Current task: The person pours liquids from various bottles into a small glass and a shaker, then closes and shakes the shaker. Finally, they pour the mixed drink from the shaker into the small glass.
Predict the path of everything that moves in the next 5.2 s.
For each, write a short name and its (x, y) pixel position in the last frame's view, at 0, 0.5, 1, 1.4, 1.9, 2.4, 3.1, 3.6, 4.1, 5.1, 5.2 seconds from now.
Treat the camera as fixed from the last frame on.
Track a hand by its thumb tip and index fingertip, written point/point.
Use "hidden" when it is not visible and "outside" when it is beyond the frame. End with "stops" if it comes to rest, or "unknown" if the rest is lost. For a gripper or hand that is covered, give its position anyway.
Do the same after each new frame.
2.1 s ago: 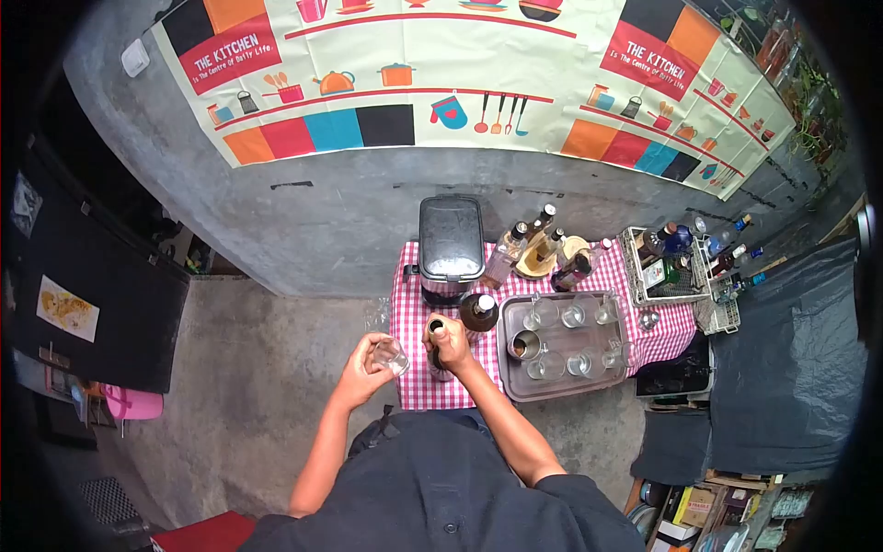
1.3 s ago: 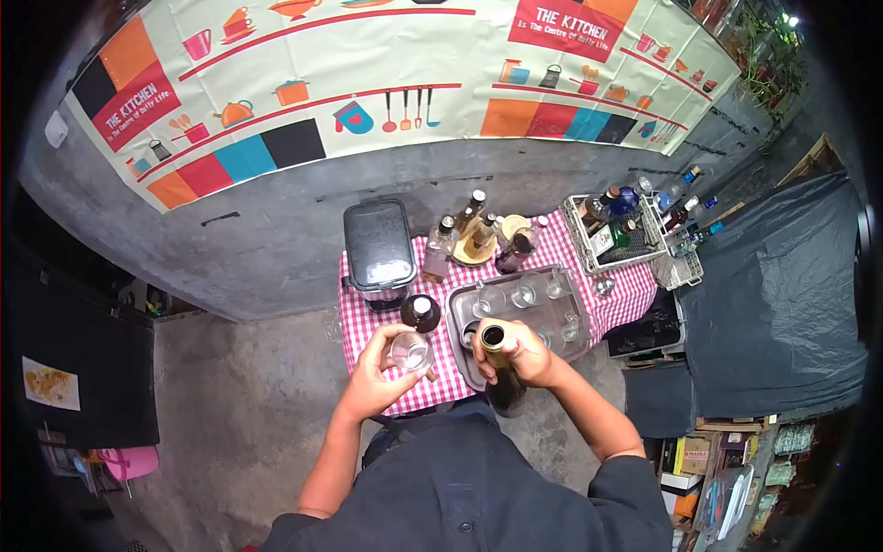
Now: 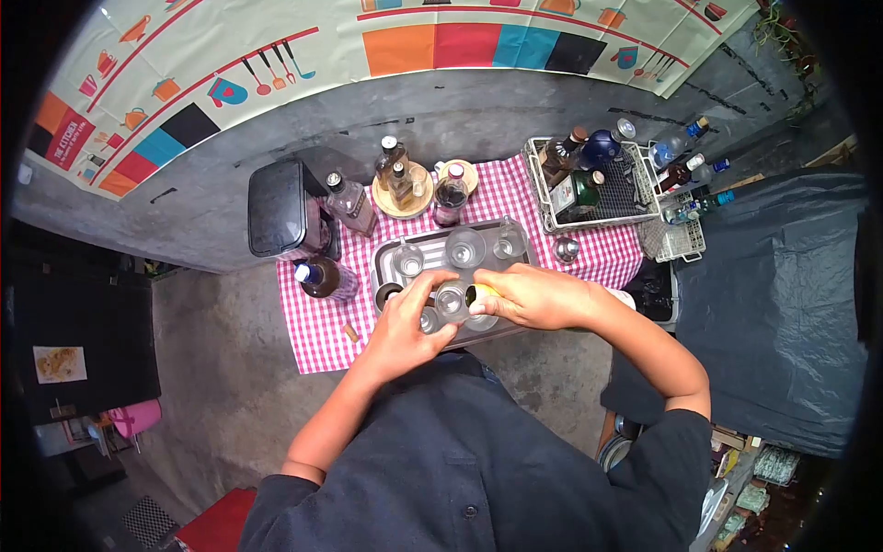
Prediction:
small clear shot glass: (453, 301) (474, 307) (485, 313) (492, 313) (497, 313) (497, 309) (467, 313) (384, 340) (268, 362) (227, 354) (229, 353)
wine bottle with yellow neck foil: (555, 302) (584, 301) (596, 302) (603, 301) (608, 298) (609, 296) (575, 317) (499, 359) (343, 365) (288, 322) (290, 321)
left hand: (457, 325)/(452, 279) (476, 329)/(472, 283) (489, 336)/(485, 291) (496, 334)/(492, 291) (500, 333)/(496, 291) (504, 328)/(497, 288) (473, 334)/(467, 289) (391, 367)/(381, 314) (282, 381)/(263, 341) (240, 368)/(220, 339) (241, 366)/(220, 338)
right hand: (471, 306)/(488, 295) (490, 317)/(507, 298) (504, 325)/(520, 303) (510, 328)/(530, 302) (514, 331)/(534, 302) (515, 328)/(534, 297) (489, 332)/(506, 300) (407, 351)/(430, 327) (287, 370)/(303, 349) (250, 328)/(262, 321) (252, 325)/(261, 314)

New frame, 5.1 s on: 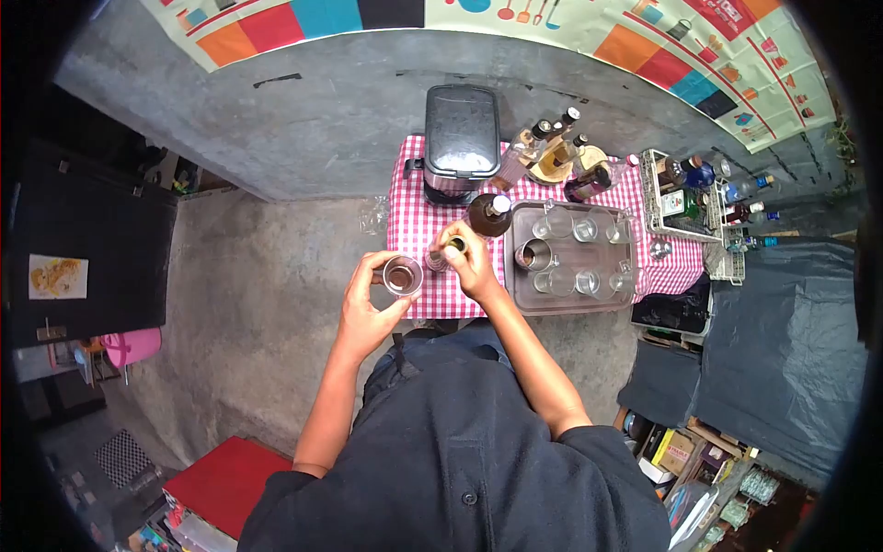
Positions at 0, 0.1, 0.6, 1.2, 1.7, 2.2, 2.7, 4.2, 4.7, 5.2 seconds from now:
small clear shot glass: (400, 276) (402, 275) (447, 273) (535, 265) (528, 263) (533, 259) (542, 256) (505, 279) (541, 275) (520, 281)
left hand: (413, 296)/(397, 255) (413, 294)/(397, 254) (454, 298)/(443, 248) (538, 282)/(534, 250) (532, 277)/(522, 252) (538, 272)/(523, 248) (544, 271)/(533, 244) (508, 294)/(506, 271) (551, 285)/(539, 265) (528, 290)/(511, 270)
right hand: (443, 249)/(443, 245) (441, 247)/(440, 237) (482, 266)/(486, 230) (557, 294)/(564, 257) (559, 288)/(558, 260) (560, 289)/(557, 260) (558, 288)/(556, 259) (524, 303)/(526, 274) (563, 291)/(560, 262) (592, 278)/(585, 254)

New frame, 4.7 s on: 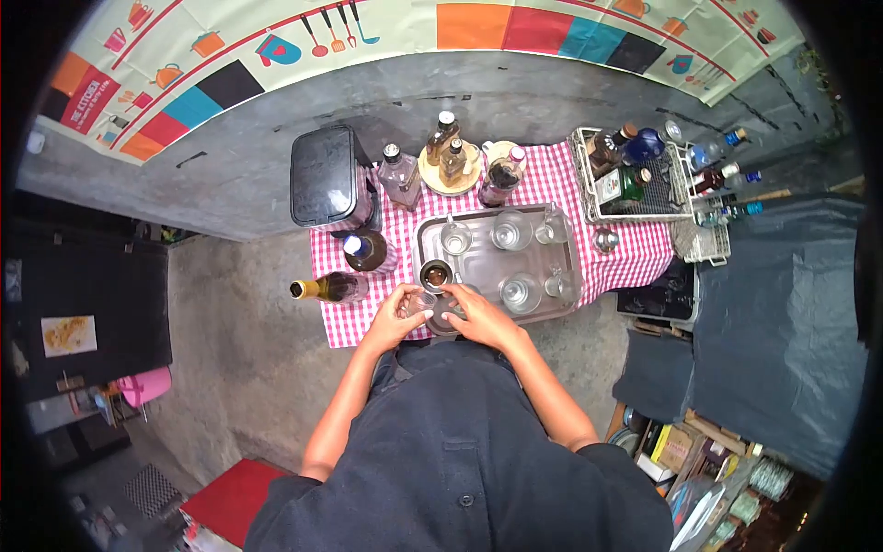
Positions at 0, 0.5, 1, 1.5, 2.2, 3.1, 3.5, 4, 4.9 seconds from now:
small clear shot glass: (417, 305) (410, 309) (401, 290) stops
pink-labelled bottle of dark liquid: (499, 181) (499, 181) (499, 181) (499, 181) (498, 182) (573, 219) (533, 318) (440, 372) (359, 372)
pink and white bottle cap: (517, 153) (517, 153) (517, 153) (517, 153) (516, 155) (667, 197) (618, 285) (541, 324) (366, 392)
left hand: (429, 313)/(421, 292) (424, 315)/(404, 298) (407, 299)/(392, 281) (402, 302)/(386, 276) (422, 326)/(417, 317) (524, 295)/(497, 247) (535, 350)/(527, 298) (436, 399)/(428, 346) (360, 400)/(353, 354)
right hand: (445, 317)/(442, 287) (486, 298)/(478, 271) (490, 305)/(496, 279) (510, 271)/(518, 244) (492, 167)/(488, 153) (617, 197)/(610, 190) (563, 299)/(551, 291) (479, 358)/(480, 371) (387, 388)/(370, 367)

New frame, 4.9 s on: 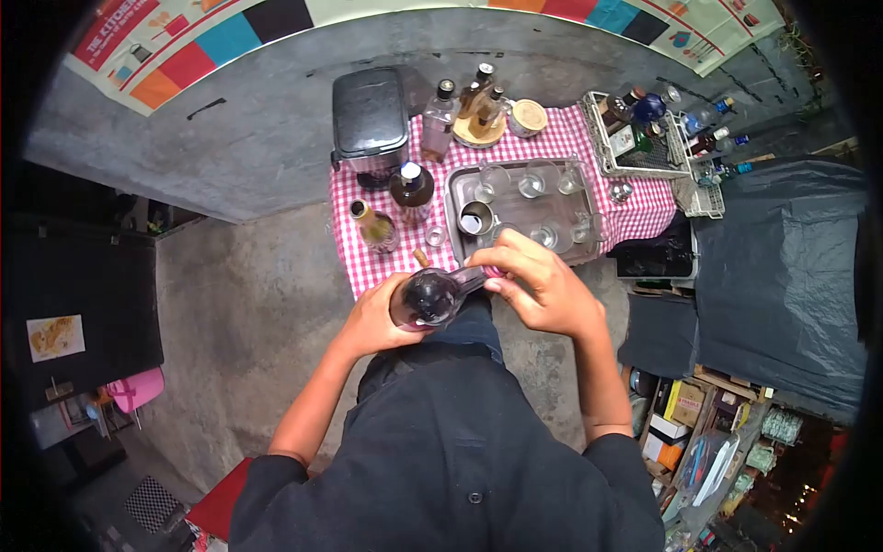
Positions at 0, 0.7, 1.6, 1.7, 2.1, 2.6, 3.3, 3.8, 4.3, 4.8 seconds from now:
small clear shot glass: (435, 237) (435, 237) (435, 237) (435, 237) (435, 237) (435, 237) (435, 237) (435, 237) (437, 237) (455, 232)
pink-labelled bottle of dark liquid: (428, 299) (401, 305) (361, 309) (358, 311) (358, 317) (419, 305) (536, 235) (571, 216) (586, 210) (593, 202)
pink and white bottle cap: (493, 275) (460, 278) (448, 273) (444, 271) hidden hidden (437, 254) stops
left hand: (428, 334)/(417, 282) (408, 332)/(390, 282) (381, 339)/(356, 302) (379, 341)/(355, 305) (379, 345)/(353, 311) (428, 340)/(412, 283) (531, 279)/(502, 220) (425, 256)/(406, 249) (444, 246)/(428, 222) (463, 241)/(437, 221)
right hand: (492, 287)/(477, 262) (468, 287)/(449, 253) (441, 275)/(452, 266) (439, 272)/(450, 267) (438, 259)/(447, 246) (427, 342)/(432, 256) (522, 269)/(525, 208) (560, 233)/(567, 194) (576, 232)/(582, 193) (592, 226)/(584, 183)

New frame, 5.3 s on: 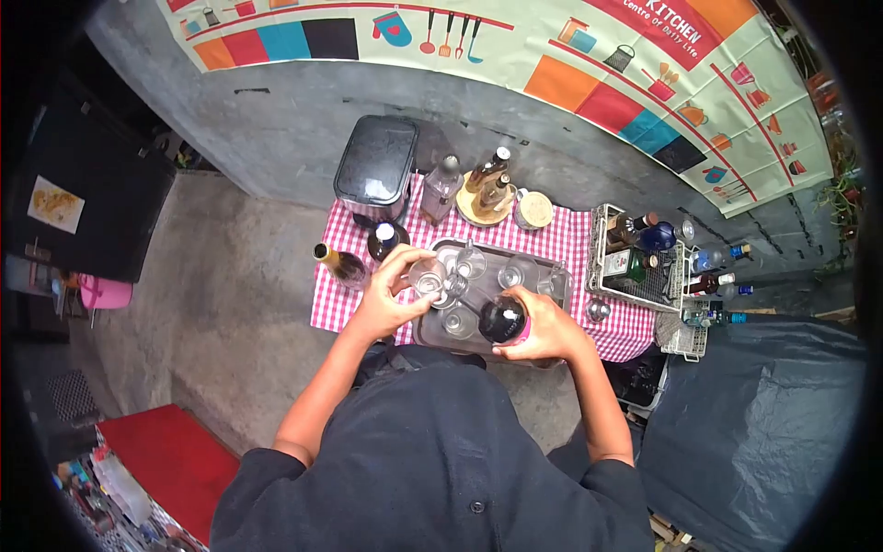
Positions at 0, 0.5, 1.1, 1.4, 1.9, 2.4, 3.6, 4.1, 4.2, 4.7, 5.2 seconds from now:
small clear shot glass: (426, 276) (423, 280) (446, 290) (477, 296) (503, 309) (515, 317) hidden (519, 317) stops
pink-labelled bottle of dark liquid: (506, 320) (505, 331) (532, 337) (555, 334) (576, 338) (586, 343) (588, 345) (586, 344) (585, 344) stops
left hand: (434, 299)/(434, 255) (429, 304)/(434, 261) (454, 315)/(454, 272) (484, 322)/(480, 279) (508, 330)/(505, 291) (521, 336)/(517, 299) unknown
right hand: (501, 352)/(503, 301) (496, 361)/(506, 310) (526, 365)/(538, 321) (555, 362)/(562, 321) (577, 364)/(580, 322) (587, 369)/(590, 331) (589, 369)/(593, 332) (586, 368)/(588, 330) stops

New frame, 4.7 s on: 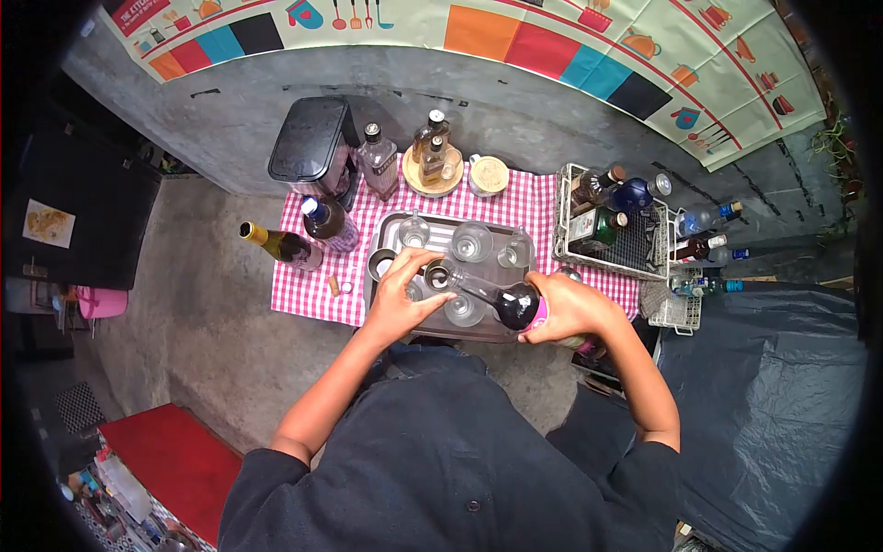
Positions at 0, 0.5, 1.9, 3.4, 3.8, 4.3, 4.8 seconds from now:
small clear shot glass: (439, 276) (436, 276) (386, 275) (223, 285) (223, 284) hidden hidden
pink-labelled bottle of dark liquid: (528, 308) (526, 305) (492, 299) (310, 276) (316, 266) (316, 272) (321, 279)
left hand: (452, 299)/(442, 258) (449, 298)/(439, 257) (400, 298)/(383, 255) (228, 302)/(227, 272) (227, 301)/(225, 271) unknown
right hand: (527, 337)/(534, 293) (526, 335)/(532, 292) (481, 335)/(486, 283) (292, 286)/(321, 258) (296, 279)/(325, 251) (302, 277)/(330, 262) (304, 286)/(334, 263)

